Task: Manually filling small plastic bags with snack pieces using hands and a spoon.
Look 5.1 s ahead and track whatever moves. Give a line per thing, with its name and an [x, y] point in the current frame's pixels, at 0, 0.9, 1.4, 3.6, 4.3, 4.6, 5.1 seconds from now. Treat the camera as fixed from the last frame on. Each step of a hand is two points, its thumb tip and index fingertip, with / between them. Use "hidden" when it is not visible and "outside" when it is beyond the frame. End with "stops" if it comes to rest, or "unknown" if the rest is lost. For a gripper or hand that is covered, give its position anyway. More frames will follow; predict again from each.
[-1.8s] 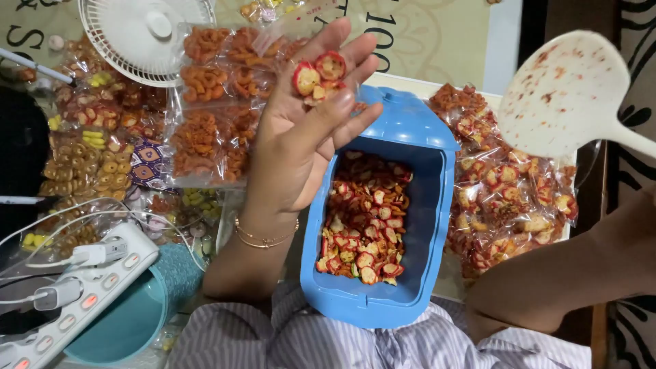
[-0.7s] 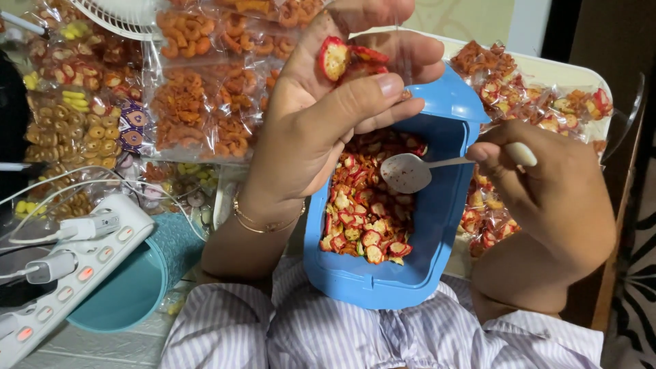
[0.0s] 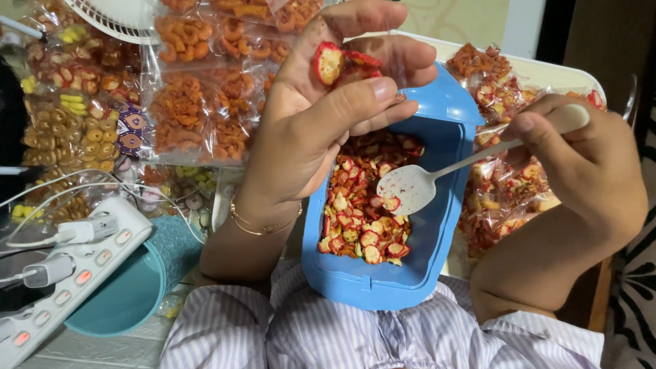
white plastic spoon: [466, 162] [599, 103] [630, 102] [508, 183] [470, 161] [455, 166] [437, 171]
small clear bag of red-rimmed snacks: [359, 64] [422, 115] [423, 114] [391, 58] [374, 48] [383, 48] [394, 63]
left hand: [385, 97]/[389, 14] [430, 156]/[457, 101] [429, 149]/[461, 93] [387, 83]/[400, 11] [383, 75]/[369, 5] [389, 69]/[377, 6] [405, 87]/[393, 18]
right hand: [524, 122]/[520, 135] outside outside outside [521, 174]/[518, 169] [480, 163]/[488, 159] [481, 151]/[478, 156]

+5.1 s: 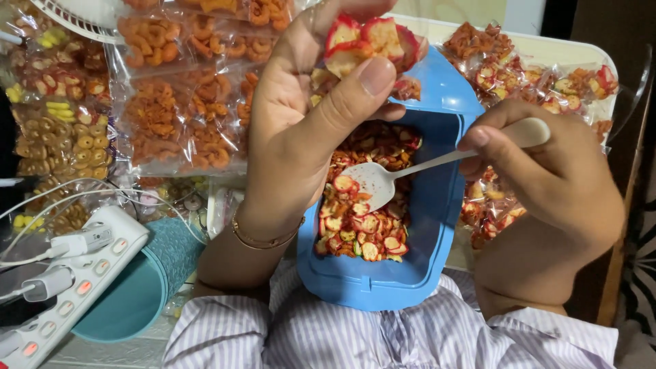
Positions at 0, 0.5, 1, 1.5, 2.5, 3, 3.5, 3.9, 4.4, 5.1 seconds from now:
white plastic spoon: [430, 164] [459, 143] [431, 160] [420, 160] hidden hidden [518, 174] [424, 174] [446, 174] [446, 174]
small clear bag of red-rimmed snacks: [369, 51] [379, 48] [377, 57] [374, 58] [384, 93] [422, 113] [392, 41] [403, 78] [454, 142] [457, 133]
left hand: [380, 79]/outside [386, 79]/[375, 14] [384, 86]/[373, 26] [383, 88]/[371, 29] [408, 109]/[409, 37] [432, 149]/[440, 71] [384, 68]/outside [417, 125]/[418, 38] [464, 191]/[496, 117] [436, 122]/[458, 111]
right hand: [477, 141]/[475, 146] [509, 150]/[512, 152] [468, 153]/[476, 151] [455, 151]/[457, 149] unknown

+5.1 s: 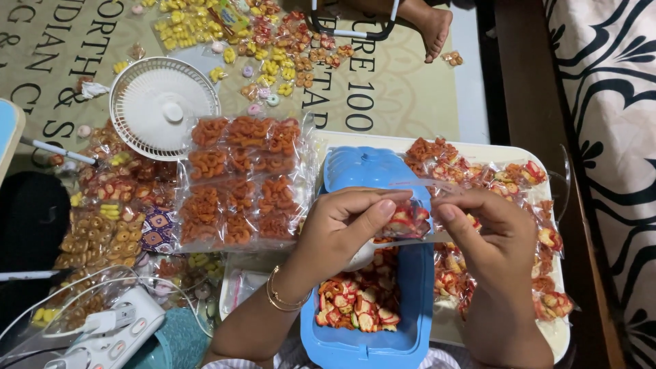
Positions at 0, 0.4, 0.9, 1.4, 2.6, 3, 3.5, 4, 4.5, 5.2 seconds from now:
small clear bag of red-rimmed snacks: [408, 215] [413, 216] [413, 215] [420, 213] [404, 210] [404, 204] [414, 223] [410, 230] [399, 231] [407, 225]
left hand: [389, 209]/[404, 201] [405, 218]/[410, 200] [398, 213]/[400, 192] [397, 215]/[403, 191] [390, 203]/[389, 186] [387, 201]/[389, 189] [411, 229]/[414, 215] [411, 232]/[413, 224] [406, 233]/[408, 225] [403, 222]/[405, 221]
right hand: [443, 213]/[442, 205] [440, 210]/[433, 209] [444, 209]/[438, 207] [455, 215]/[452, 206] [444, 208]/[438, 204] [442, 211]/[446, 216] [422, 226]/[424, 209] [422, 227]/[425, 214] [418, 224]/[422, 213] [435, 215]/[438, 207]

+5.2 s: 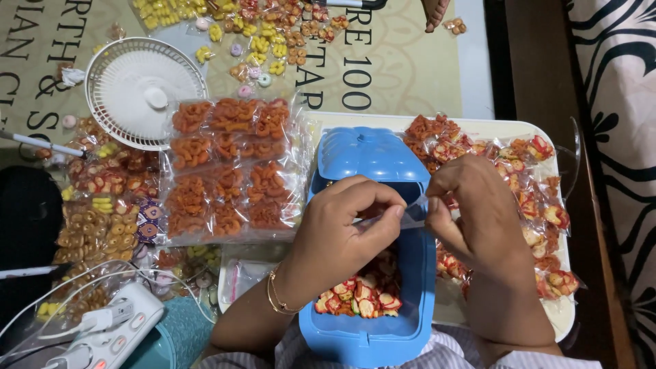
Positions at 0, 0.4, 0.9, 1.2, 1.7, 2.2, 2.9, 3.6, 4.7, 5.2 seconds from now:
small clear bag of red-rimmed snacks: [400, 215] [386, 204] [383, 204] [380, 205] [384, 210] [390, 207] [392, 198] [402, 195] [399, 209] [397, 212]
thin clear adhesive backing strip: [422, 202] [480, 159] hidden hidden hidden hidden hidden hidden hidden hidden
left hand: [394, 214]/[397, 212] [364, 191]/[368, 183] [362, 196]/[367, 188] [359, 194]/[364, 187] [363, 199]/[367, 190] [363, 198]/[367, 182] [396, 222]/[402, 159] [393, 204]/[403, 165] [372, 190]/[405, 174] [371, 199]/[410, 186]
right hand: [430, 203]/[433, 195] [509, 160]/[508, 156] [488, 162]/[492, 138] [526, 205]/[532, 174] [475, 176]/[499, 124] [422, 216]/[428, 157] [413, 203]/[416, 170] [436, 187]/[441, 171] [447, 206]/[440, 204] [435, 221]/[437, 208]

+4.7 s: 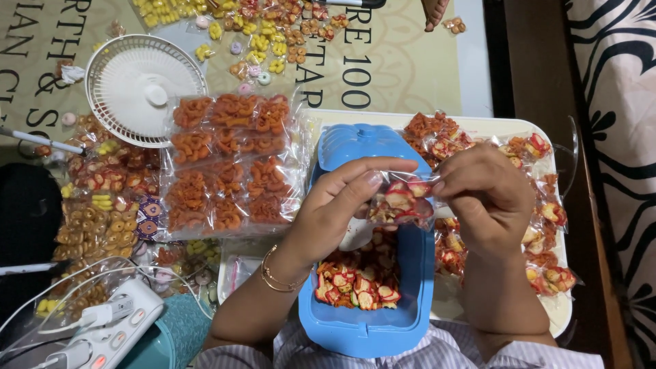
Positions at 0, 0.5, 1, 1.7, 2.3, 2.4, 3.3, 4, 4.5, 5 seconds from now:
small clear bag of red-rimmed snacks: [402, 200] [400, 202] [399, 192] [403, 187] [407, 196] [413, 198] [400, 177] [425, 187] [459, 158] [535, 243]
left hand: [375, 180]/[408, 164] [375, 189]/[413, 176] [409, 220]/[409, 164] [402, 200]/[402, 161] [412, 212]/[409, 169] [414, 210]/[405, 187] [411, 202]/[401, 168] [392, 191]/[413, 181] [380, 208]/[379, 151] [256, 292]/[253, 275]
right hand: [449, 197]/[443, 194] [438, 211]/[440, 198] [436, 198]/[447, 180] [423, 193]/[426, 170] [413, 212]/[417, 183] [415, 214]/[418, 185] [407, 190]/[409, 160] [444, 189]/[444, 178] [462, 177]/[457, 135] [527, 243]/[551, 207]

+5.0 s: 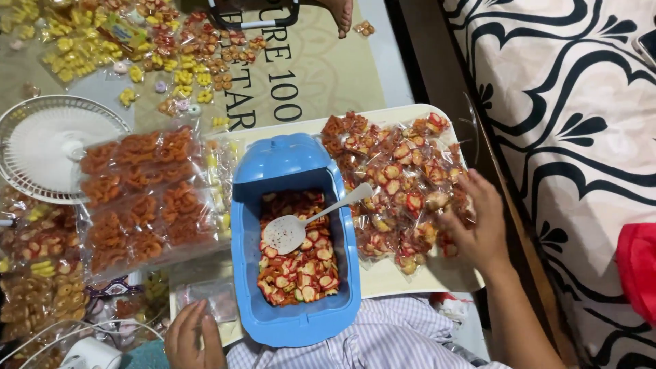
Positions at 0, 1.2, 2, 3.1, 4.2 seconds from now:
cream lap tray table: [313, 220] [343, 216] [316, 223] [306, 228] [306, 227]
left hand: [211, 322]/[207, 307] [257, 312]/[228, 287] [250, 308]/[227, 283] [248, 312]/[228, 287] [249, 310]/[229, 289]
right hand: [442, 212]/[458, 174] [470, 197]/[467, 178] [464, 207]/[470, 184] stops

